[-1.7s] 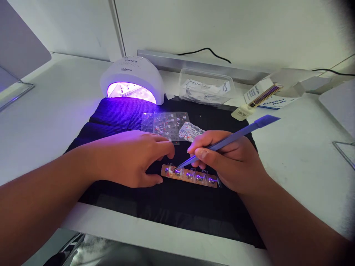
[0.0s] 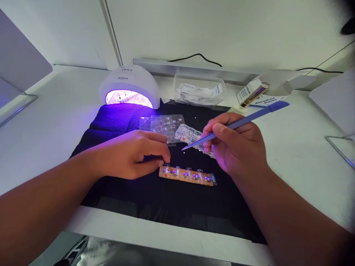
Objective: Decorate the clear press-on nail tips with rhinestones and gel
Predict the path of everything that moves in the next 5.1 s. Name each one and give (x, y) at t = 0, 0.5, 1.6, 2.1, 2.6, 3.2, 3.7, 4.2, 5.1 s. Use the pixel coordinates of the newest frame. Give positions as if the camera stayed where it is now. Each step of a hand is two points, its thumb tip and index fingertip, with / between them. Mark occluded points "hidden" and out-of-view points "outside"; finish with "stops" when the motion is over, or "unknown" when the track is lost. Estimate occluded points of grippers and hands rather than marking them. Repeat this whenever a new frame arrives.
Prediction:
blue tweezers: (236, 125) (235, 123) (244, 118) (243, 119) (244, 118) (241, 119) (241, 118) (240, 118) (237, 117)
left hand: (160, 163)/(167, 169) (163, 171)/(172, 179) (164, 163)/(171, 169) (166, 170)/(172, 177) (163, 168)/(171, 174) (164, 169)/(172, 177) (163, 169)/(173, 178) (159, 169)/(173, 179) (153, 133)/(150, 114)
right hand: (208, 122)/(209, 130) (211, 116)/(210, 126) (220, 110)/(220, 120) (220, 110)/(219, 120) (224, 109)/(222, 119) (221, 110)/(219, 120) (223, 110)/(222, 119) (222, 110)/(222, 119) (227, 106)/(217, 116)

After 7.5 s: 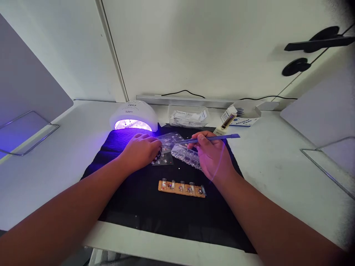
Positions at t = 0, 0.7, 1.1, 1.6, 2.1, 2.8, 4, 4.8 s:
blue tweezers: (207, 139) (209, 140) (211, 142) (207, 146) (215, 152) (216, 163) (214, 162) (211, 153)
clear nail sticker sheet: (169, 143) (172, 146) (177, 143) (176, 145) (177, 143) (178, 142) (176, 143) (163, 140)
left hand: (160, 147)/(160, 147) (157, 147)/(164, 143) (159, 160)/(168, 139) (165, 159)/(165, 149) (163, 155)/(167, 145) (163, 154)/(167, 147) (163, 155)/(167, 149) (159, 150)/(159, 144)
right hand: (197, 134)/(194, 137) (203, 136)/(199, 140) (205, 140)/(199, 142) (201, 146)/(195, 147) (195, 152)/(190, 150) (192, 165)/(187, 155) (191, 164)/(185, 157) (190, 153)/(184, 151)

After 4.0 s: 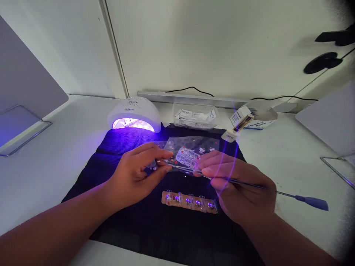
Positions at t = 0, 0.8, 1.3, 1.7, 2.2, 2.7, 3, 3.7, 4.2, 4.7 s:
blue tweezers: (244, 183) (234, 168) (221, 165) (213, 168) (210, 166) stops
clear nail sticker sheet: (190, 154) (169, 145) (167, 154) stops
left hand: (168, 164)/(174, 156) (163, 155)/(163, 148) (152, 152)/(154, 145) (160, 195)/(168, 184) (169, 206)/(167, 191) stops
right hand: (207, 180)/(202, 174) (203, 163)/(198, 162) (197, 165)/(193, 169) (191, 172)/(190, 175) (188, 172)/(188, 174) (186, 171)/(188, 173) (187, 171)/(188, 173) (186, 171)/(187, 173) stops

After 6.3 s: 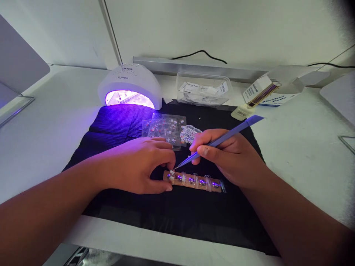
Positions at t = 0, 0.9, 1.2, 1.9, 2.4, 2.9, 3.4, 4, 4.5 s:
left hand: (170, 183)/(168, 173) (170, 185)/(168, 173) (170, 185)/(168, 173) (162, 171)/(172, 180) (162, 168)/(170, 175) (169, 186)/(169, 172) (169, 180)/(169, 171) stops

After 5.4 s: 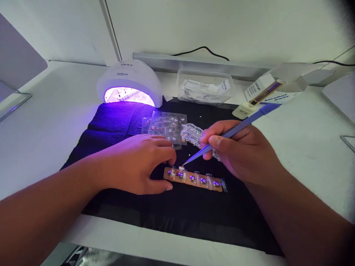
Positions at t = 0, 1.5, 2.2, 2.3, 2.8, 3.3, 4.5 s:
blue tweezers: (231, 133) (245, 128) (247, 129) (248, 129) (248, 128) (250, 127) (243, 130)
left hand: (170, 182)/(171, 168) (177, 174)/(191, 169) (184, 173)/(189, 169) (184, 173)/(188, 170) (186, 173)/(186, 171) (189, 173)/(188, 170) (186, 173)/(190, 167)
right hand: (206, 137)/(206, 139) (216, 132)/(216, 132) (216, 133)/(217, 133) (216, 133)/(216, 133) (216, 133)/(217, 133) (217, 131)/(218, 131) (212, 138)/(212, 138)

